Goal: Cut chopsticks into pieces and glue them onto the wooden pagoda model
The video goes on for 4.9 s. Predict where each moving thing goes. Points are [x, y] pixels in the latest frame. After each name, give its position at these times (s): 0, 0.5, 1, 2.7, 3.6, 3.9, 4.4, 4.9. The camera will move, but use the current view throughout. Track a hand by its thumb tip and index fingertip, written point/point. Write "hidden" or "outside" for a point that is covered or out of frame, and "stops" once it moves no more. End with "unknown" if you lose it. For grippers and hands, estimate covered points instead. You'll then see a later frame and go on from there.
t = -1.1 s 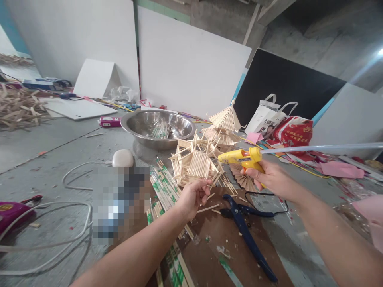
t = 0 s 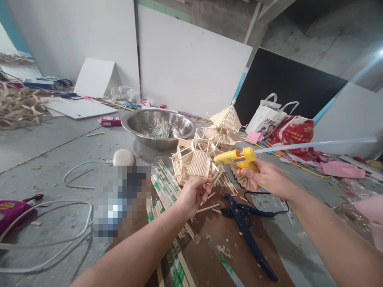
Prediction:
yellow hot glue gun: [243, 157] [243, 157] [242, 157] [263, 181] stops
left hand: [207, 180]/[213, 181] [208, 181]/[213, 182] [208, 181]/[212, 180] [232, 253]/[223, 238] [207, 180]/[209, 181] [207, 180]/[209, 182] [222, 201]/[221, 207] [233, 279]/[226, 253]

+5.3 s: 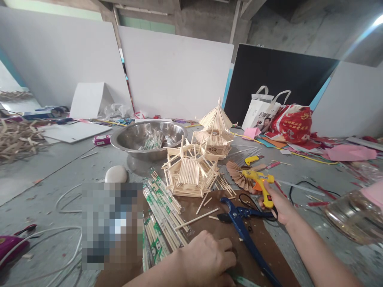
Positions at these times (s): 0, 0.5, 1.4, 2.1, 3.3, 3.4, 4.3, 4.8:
left hand: outside/[225, 269] [233, 281]/[223, 268] [231, 279]/[223, 267] [230, 277]/[224, 267] [235, 280]/[224, 266] [238, 286]/[224, 267] outside/[224, 267] [237, 285]/[224, 267]

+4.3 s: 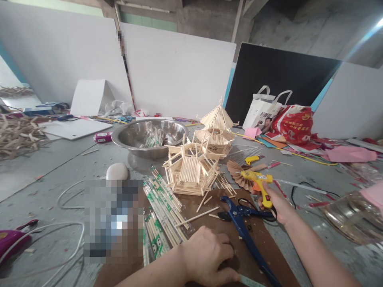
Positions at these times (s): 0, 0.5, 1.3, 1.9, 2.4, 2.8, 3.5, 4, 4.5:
yellow hot glue gun: [259, 180] [258, 180] [257, 180] [258, 181] [256, 186] [257, 188] [250, 210] stops
short chopstick piece: [214, 216] [214, 216] [214, 216] [214, 216] [214, 216] [217, 215] [219, 197] [211, 185] [206, 179]
left hand: [238, 285]/[223, 264] [236, 282]/[224, 264] [233, 280]/[224, 264] [233, 279]/[224, 263] [213, 221]/[209, 221] [212, 214]/[210, 215] [216, 201]/[212, 209] [207, 191]/[207, 200] [204, 187]/[207, 187]
right hand: [261, 184]/[257, 189] [261, 183]/[256, 189] [260, 183]/[255, 190] [258, 184]/[256, 190] [255, 188]/[256, 199] [255, 188]/[261, 202] [246, 189]/[243, 187] [213, 181]/[213, 182] [204, 172]/[204, 173]

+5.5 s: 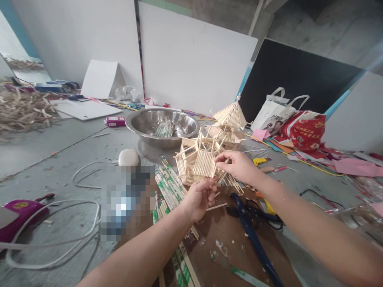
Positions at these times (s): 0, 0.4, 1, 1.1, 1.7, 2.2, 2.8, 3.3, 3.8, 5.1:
blue ratchet cutter: [244, 212] [244, 212] [244, 212] [244, 212] [244, 212] [244, 212] [244, 212] [244, 212] [246, 211] [273, 204]
short chopstick piece: [214, 171] [215, 171] [216, 171] [216, 172] [215, 173] [216, 177] [223, 185] [235, 200] [228, 201] [248, 232]
left hand: [215, 180]/[217, 180] [216, 177]/[217, 180] [216, 177]/[217, 181] [216, 178]/[217, 181] [216, 178]/[217, 180] [218, 184]/[217, 190] [224, 190]/[225, 189] [237, 206]/[232, 213] [231, 206]/[228, 212] [249, 236]/[246, 241]
right hand: [218, 165]/[215, 164] [220, 163]/[216, 160] [222, 169]/[217, 167] [222, 170]/[217, 167] [229, 172]/[222, 168] [228, 178]/[215, 171] [225, 190]/[221, 189] [245, 204]/[244, 200] [247, 242]/[249, 200] [289, 221]/[261, 191]

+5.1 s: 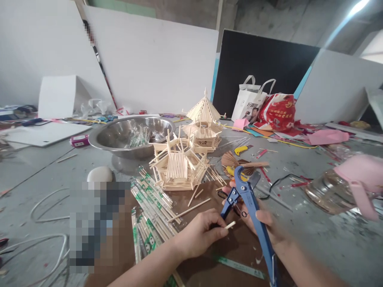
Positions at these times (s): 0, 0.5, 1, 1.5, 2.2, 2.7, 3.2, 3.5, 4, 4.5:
blue ratchet cutter: [245, 194] [249, 194] [259, 193] [260, 195] [257, 196] stops
short chopstick piece: [230, 226] [230, 227] [226, 221] [192, 178] [188, 173] stops
left hand: [228, 231]/[227, 236] [225, 230]/[226, 235] [223, 225]/[224, 229] [196, 185]/[194, 189] [191, 181]/[191, 185] [190, 179]/[191, 183] stops
right hand: [258, 208]/[235, 183] [261, 218]/[231, 184] [261, 210]/[232, 195] [263, 209]/[234, 194] [262, 215]/[240, 198] [260, 215]/[239, 199] [260, 215]/[238, 197] [259, 215]/[238, 198] [259, 215]/[238, 197] [260, 216]/[239, 201]

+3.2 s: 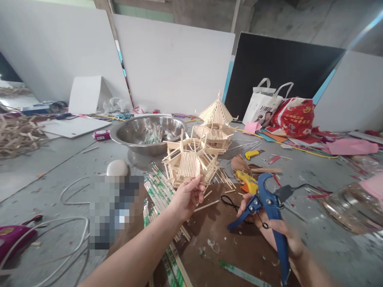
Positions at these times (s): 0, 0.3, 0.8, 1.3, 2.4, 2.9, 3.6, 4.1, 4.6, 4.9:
blue ratchet cutter: [267, 201] [268, 202] [267, 202] [267, 202] [273, 200] [292, 192] [263, 166] [259, 170] [251, 163] [243, 161]
short chopstick piece: [199, 170] [199, 170] [199, 170] [199, 170] [200, 173] [199, 173] [207, 182] stops
left hand: [200, 177]/[201, 182] [200, 177]/[201, 182] [200, 177]/[202, 182] [199, 176]/[202, 182] [199, 178]/[202, 181] [200, 178]/[201, 182] [208, 192]/[206, 197] stops
right hand: [272, 221]/[249, 200] [272, 221]/[249, 201] [272, 221]/[249, 200] [272, 222]/[250, 204] [278, 218]/[256, 197] [291, 210]/[268, 190] [260, 173]/[265, 166] [255, 177]/[260, 167] [250, 171]/[253, 161] [242, 169]/[242, 156]

